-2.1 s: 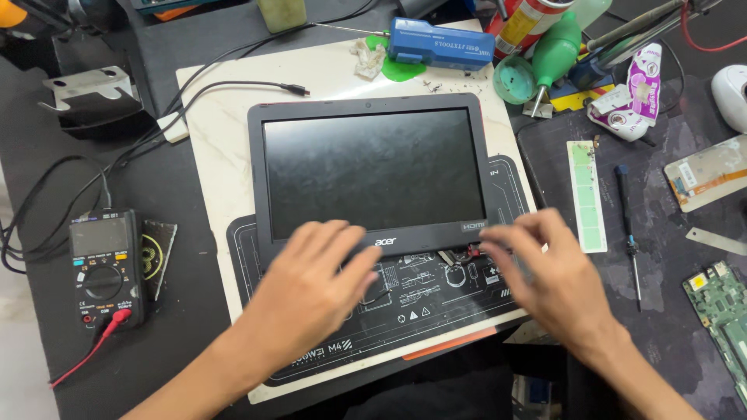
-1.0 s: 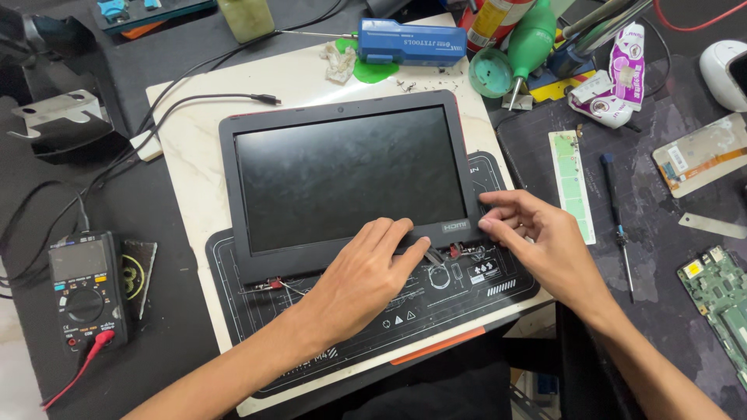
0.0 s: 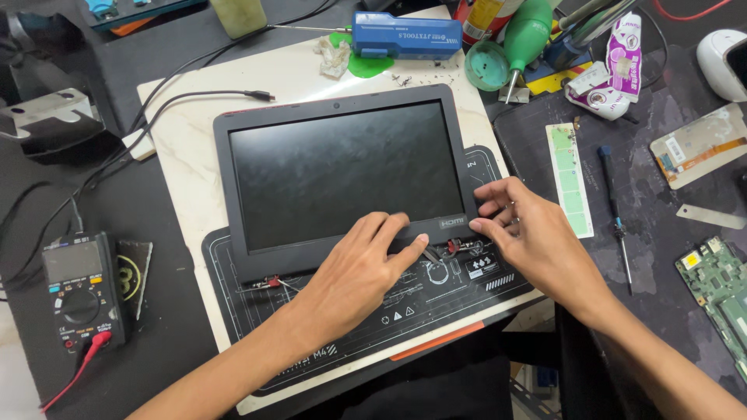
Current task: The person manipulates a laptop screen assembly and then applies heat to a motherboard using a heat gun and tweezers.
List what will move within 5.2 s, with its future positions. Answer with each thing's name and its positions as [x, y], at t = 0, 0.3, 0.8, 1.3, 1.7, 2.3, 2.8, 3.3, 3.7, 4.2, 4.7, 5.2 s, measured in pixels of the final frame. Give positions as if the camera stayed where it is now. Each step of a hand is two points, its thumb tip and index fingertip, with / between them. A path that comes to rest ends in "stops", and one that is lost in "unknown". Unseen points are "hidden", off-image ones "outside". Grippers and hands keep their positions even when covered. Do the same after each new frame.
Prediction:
Acer laptop screen assembly: [345, 180] [347, 182] [354, 178] [366, 169] [360, 170] [357, 178] [353, 167] [348, 235] [345, 234] [339, 222] [349, 225] [377, 225]
left hand: [383, 268]/[419, 234] [376, 266]/[423, 239] [385, 272]/[427, 239] [407, 149]/[412, 112] [383, 105]/[387, 77] [393, 103]/[393, 79] [467, 81]/[454, 70] [511, 203]/[518, 185] [470, 221]/[505, 184] [467, 205]/[484, 181] [364, 221]/[390, 208] [291, 232]/[307, 232]
right hand: [475, 225]/[481, 195] [480, 212]/[476, 191] [474, 206]/[474, 197] [477, 211]/[472, 201] [472, 215]/[465, 203] [472, 212]/[468, 204] [482, 214]/[477, 180] [585, 175]/[578, 144] [572, 179]/[568, 154] [514, 209]/[510, 196] [513, 210]/[508, 201] [522, 211]/[516, 197]

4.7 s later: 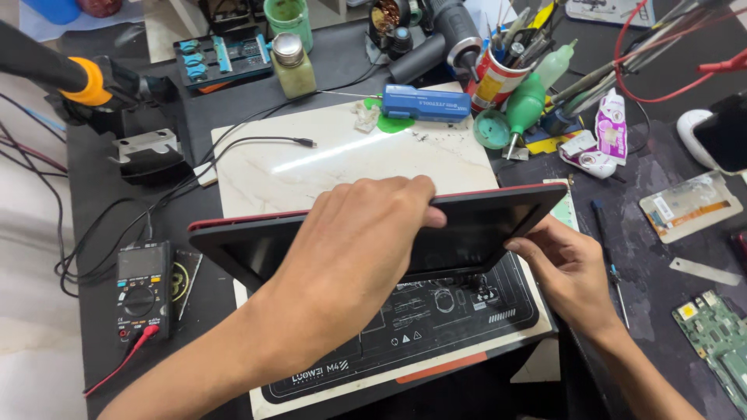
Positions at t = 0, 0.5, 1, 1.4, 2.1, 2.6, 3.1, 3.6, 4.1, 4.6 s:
Acer laptop screen assembly: [376, 241] [399, 244] [408, 246] [423, 244] [430, 240] [427, 241] [419, 240] [405, 222] [388, 215] [387, 243]
left hand: [392, 225]/[411, 218] [338, 230]/[349, 232] [293, 243]/[311, 242] [282, 239]/[282, 231] [242, 251]/[254, 226] [261, 277]/[267, 268] [281, 294]/[288, 279] [291, 296]/[292, 269] [288, 291]/[289, 262] [287, 311]/[294, 263]
right hand: [514, 246]/[509, 238] [523, 249]/[517, 237] [527, 246]/[526, 237] [537, 244]/[542, 235] [561, 243]/[562, 242] [551, 245]/[556, 249] [525, 267]/[523, 250] [504, 264]/[511, 252] [489, 277]/[494, 254] [503, 289]/[499, 260]

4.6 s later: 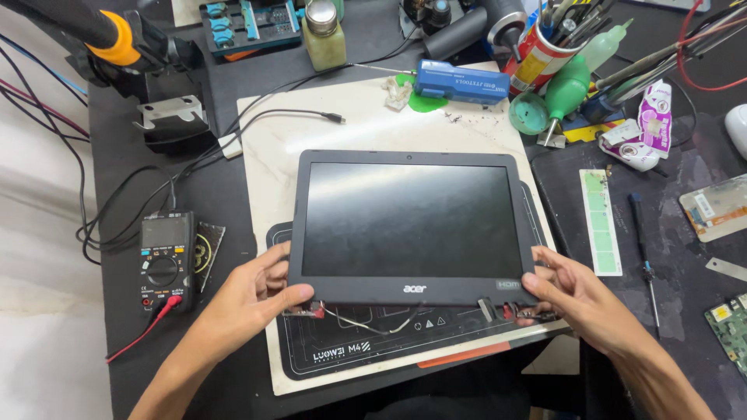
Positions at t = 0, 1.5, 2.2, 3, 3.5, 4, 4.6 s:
Acer laptop screen assembly: [411, 226] [413, 183] [412, 184] [408, 188] [408, 191] [406, 201] [414, 202]
left hand: [306, 293]/[313, 243] [459, 246]/[476, 211] [472, 256]/[487, 222] [435, 252]/[448, 217] [429, 341]/[381, 272] [347, 265]/[363, 218] [385, 273]/[359, 227]
right hand: [531, 279]/[525, 249] [528, 268]/[560, 226] [509, 253]/[522, 237] [512, 247]/[525, 235] [519, 248]/[530, 234] [519, 250]/[533, 244] [528, 249]/[541, 244]

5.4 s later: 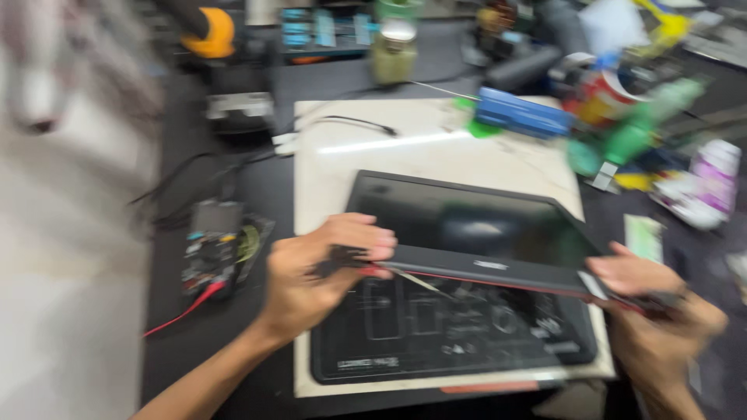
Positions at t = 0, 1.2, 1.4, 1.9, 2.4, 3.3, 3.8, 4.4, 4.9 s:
Acer laptop screen assembly: [473, 228] [475, 221] [475, 224] [461, 239] [459, 245] [453, 240] [459, 210] [470, 252] [498, 268]
left hand: [379, 266]/[379, 246] [357, 240]/[360, 227] [361, 247]/[362, 236] [363, 282]/[355, 254] [373, 301]/[356, 247] [353, 282]/[340, 231] [337, 239]/[328, 214] [346, 233]/[326, 219] [543, 331]/[568, 290]
right hand: [600, 289]/[614, 293] [578, 292]/[597, 281] [573, 301]/[595, 286] [623, 287]/[596, 254] [581, 287]/[564, 271] [572, 291]/[561, 272] [596, 298]/[609, 275] [684, 341]/[707, 320] [697, 338]/[712, 330]

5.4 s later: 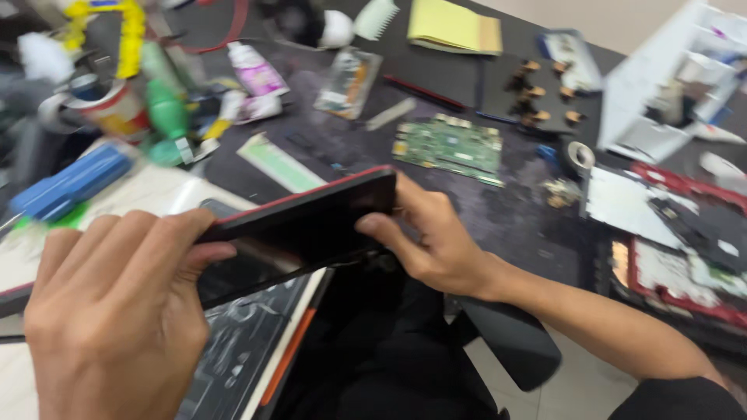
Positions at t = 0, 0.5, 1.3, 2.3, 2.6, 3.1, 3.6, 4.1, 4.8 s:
Acer laptop screen assembly: [251, 254] [548, 192] [525, 162] [646, 238] [743, 267] [722, 271] [698, 268] [698, 268] hidden
green laptop motherboard: [451, 149] [451, 149] [451, 149] [451, 149] [451, 149] [451, 149] [451, 149] [451, 149] [363, 174]
silver and black touchpad plate with small black parts: [654, 219] [707, 240] outside outside outside outside [712, 257] [712, 257] hidden
left hand: [207, 253]/[206, 223] [453, 145]/[417, 80] [453, 116]/[450, 107] [579, 157]/[579, 154] [670, 182]/[667, 175] [673, 195]/[640, 208] [617, 214]/[588, 195] [435, 208]/[454, 141] [322, 227]/[314, 182]
right hand: [369, 223]/[356, 190] outside [746, 304]/outside outside outside outside [732, 337]/outside [486, 317]/[484, 278] [439, 133]/[436, 124]

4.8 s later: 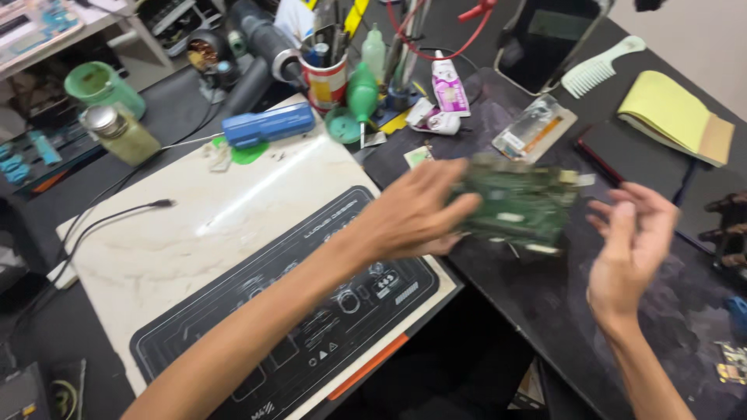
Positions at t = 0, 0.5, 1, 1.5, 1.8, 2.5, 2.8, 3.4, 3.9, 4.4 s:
green laptop motherboard: [514, 204] [338, 226] [324, 228] [328, 228] [330, 223] [323, 214] [316, 224] [274, 234] [259, 256] [256, 264]
left hand: [451, 236]/[469, 195] [317, 277]/[292, 249] [314, 278]/[285, 253] [318, 282]/[292, 248] [320, 278]/[293, 248] [320, 271]/[287, 237] [315, 275]/[283, 239] [268, 292]/[245, 253] [272, 310]/[231, 256] [229, 286]/[198, 255]
right hand: [623, 201]/[623, 189] [471, 172]/[467, 170] [494, 182]/[495, 183] [509, 175]/[508, 183] [521, 179]/[516, 194] [525, 179]/[518, 198] [505, 172]/[500, 192] [496, 174]/[495, 192] [489, 171]/[488, 189] [473, 170]/[474, 182]

